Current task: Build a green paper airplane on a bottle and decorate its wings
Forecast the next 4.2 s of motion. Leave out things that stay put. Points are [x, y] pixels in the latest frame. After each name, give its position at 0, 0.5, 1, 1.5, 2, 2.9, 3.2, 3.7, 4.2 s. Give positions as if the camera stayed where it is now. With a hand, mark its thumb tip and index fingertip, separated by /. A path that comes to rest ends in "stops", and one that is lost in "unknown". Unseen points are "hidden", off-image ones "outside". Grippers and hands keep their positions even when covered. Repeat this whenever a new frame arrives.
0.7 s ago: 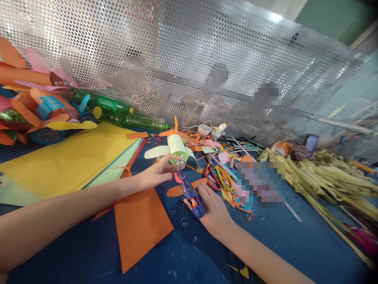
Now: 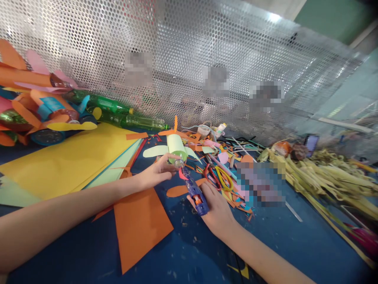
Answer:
blue hot glue gun: [196, 193] [196, 192] [194, 193] [192, 195] [191, 195] [194, 194] [192, 196] [194, 196] [221, 180]
right hand: [194, 196]/[198, 198] [197, 196]/[199, 199] [192, 197]/[198, 201] [192, 198]/[196, 202] [189, 198]/[194, 201] [194, 198]/[198, 202] [192, 198]/[198, 203] [196, 199]/[199, 203] [215, 188]/[220, 197]

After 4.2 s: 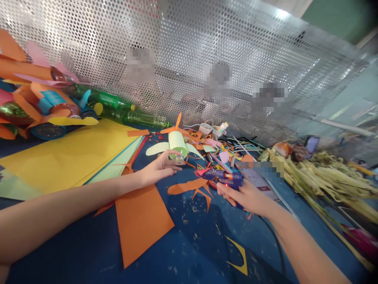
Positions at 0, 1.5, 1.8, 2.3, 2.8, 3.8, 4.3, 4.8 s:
bottle airplane with light green paper wings: [177, 145] [181, 150] [180, 150] [180, 150] [181, 150] [179, 147] [182, 149] [184, 151]
blue hot glue gun: [223, 178] [215, 184] [215, 184] [216, 186] [219, 185] [218, 173] [230, 178] [230, 178]
orange paper propeller: [188, 185] [188, 185] [188, 185] [188, 185] [188, 185] [188, 185] [195, 191] [194, 177]
left hand: [175, 173]/[181, 157] [176, 181]/[185, 167] [176, 181]/[185, 167] [176, 181]/[185, 167] [176, 181]/[186, 167] [176, 172]/[181, 160] [174, 179]/[186, 164] [175, 184]/[191, 168]
right hand: [217, 186]/[221, 196] [207, 190]/[224, 210] [208, 190]/[220, 205] [208, 191]/[226, 210] [209, 193]/[228, 209] [225, 175]/[222, 169] [201, 185]/[193, 182] [198, 179]/[196, 180]

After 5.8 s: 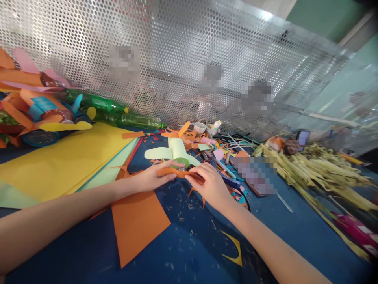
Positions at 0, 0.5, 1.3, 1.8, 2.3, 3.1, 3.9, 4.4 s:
orange paper propeller: [181, 174] [174, 165] [173, 164] [174, 165] [175, 168] stops
left hand: [176, 176]/[184, 167] [174, 167]/[176, 160] [173, 164]/[176, 159] [174, 167]/[177, 159] [175, 170]/[179, 164] [174, 171]/[179, 165] [175, 173]/[179, 165] [175, 174]/[180, 164]
right hand: [188, 176]/[189, 176] [177, 164]/[181, 167] [177, 168]/[181, 164] [179, 166]/[180, 165] [180, 170]/[182, 170] [181, 170]/[182, 172] [180, 172]/[181, 171] [177, 174]/[182, 171]

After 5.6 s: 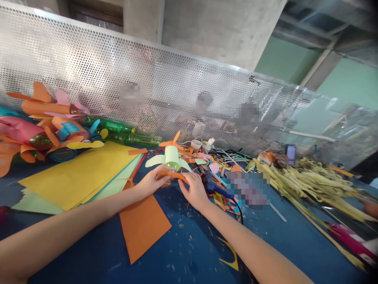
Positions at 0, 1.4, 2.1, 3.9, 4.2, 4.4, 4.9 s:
orange paper propeller: [172, 174] [157, 172] stops
orange paper sheet: [144, 224] [171, 207] [185, 206] [188, 205] stops
light green paper strip: [201, 161] [201, 161] [201, 161] [200, 151] [193, 162] [191, 175] [180, 197]
left hand: [171, 176]/[174, 170] [158, 165]/[157, 159] [174, 216]/[175, 210] unknown
right hand: [180, 180]/[179, 176] [191, 221]/[185, 210] [194, 234]/[190, 218] [211, 152]/[208, 151] [206, 165]/[204, 164] [203, 176]/[201, 171] [208, 182]/[204, 178]

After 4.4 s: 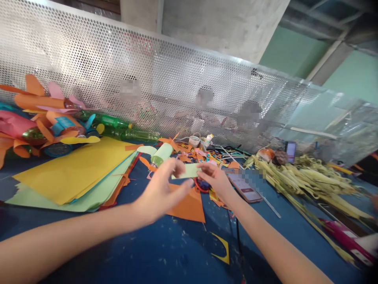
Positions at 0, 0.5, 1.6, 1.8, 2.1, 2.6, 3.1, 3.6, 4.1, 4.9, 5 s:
blue hot glue gun: [204, 183] [204, 183] [211, 181] [216, 184] [216, 184] [214, 184] [213, 184] stops
light green paper strip: [186, 171] [174, 193] [171, 187] [171, 188] [169, 184] [170, 186] [170, 186] [170, 187] [181, 186] [176, 177] [173, 174]
scissors with red and yellow handles: [199, 184] [199, 184] [199, 184] [199, 184] [199, 184] [199, 184] [198, 170] [198, 160] [189, 185] [193, 177] [196, 170]
left hand: [192, 184]/[186, 177] [180, 187]/[178, 188] [175, 180]/[173, 181] [175, 181]/[173, 182] [173, 177]/[171, 178] [175, 180]/[173, 179] [175, 180]/[173, 179] [176, 181]/[173, 180] [182, 179]/[183, 178] [176, 172]/[175, 173] [174, 167]/[171, 169]
right hand: [197, 173]/[197, 168] [203, 179]/[200, 175] [212, 188]/[215, 182] [218, 190]/[219, 184] [215, 180]/[215, 180] [203, 176]/[201, 176] [201, 170]/[201, 170] [200, 157]/[199, 165] [191, 183]/[187, 180] [189, 180]/[191, 185] [194, 176]/[193, 185]

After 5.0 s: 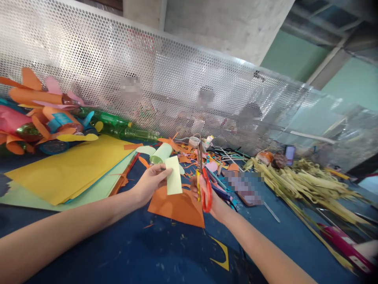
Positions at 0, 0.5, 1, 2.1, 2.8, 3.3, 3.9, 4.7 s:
light green paper strip: [174, 175] [180, 189] [169, 160] [168, 160] [167, 159] [167, 159] [167, 160] [177, 171]
scissors with red and yellow handles: [202, 175] [201, 182] [197, 189] [191, 190] [189, 187] [188, 187] [187, 186] [190, 194]
left hand: [174, 169]/[172, 170] [182, 181]/[178, 178] [168, 157]/[165, 159] [167, 156]/[164, 160] [166, 156]/[165, 159] [169, 158]/[168, 154] [169, 159]/[169, 160] [178, 169]/[179, 169]
right hand: [195, 178]/[194, 187] [191, 182]/[191, 186] [196, 192]/[197, 207] [190, 197]/[195, 209] [189, 196]/[203, 205] [188, 197]/[203, 205] [187, 200]/[200, 209] [194, 200]/[199, 214]

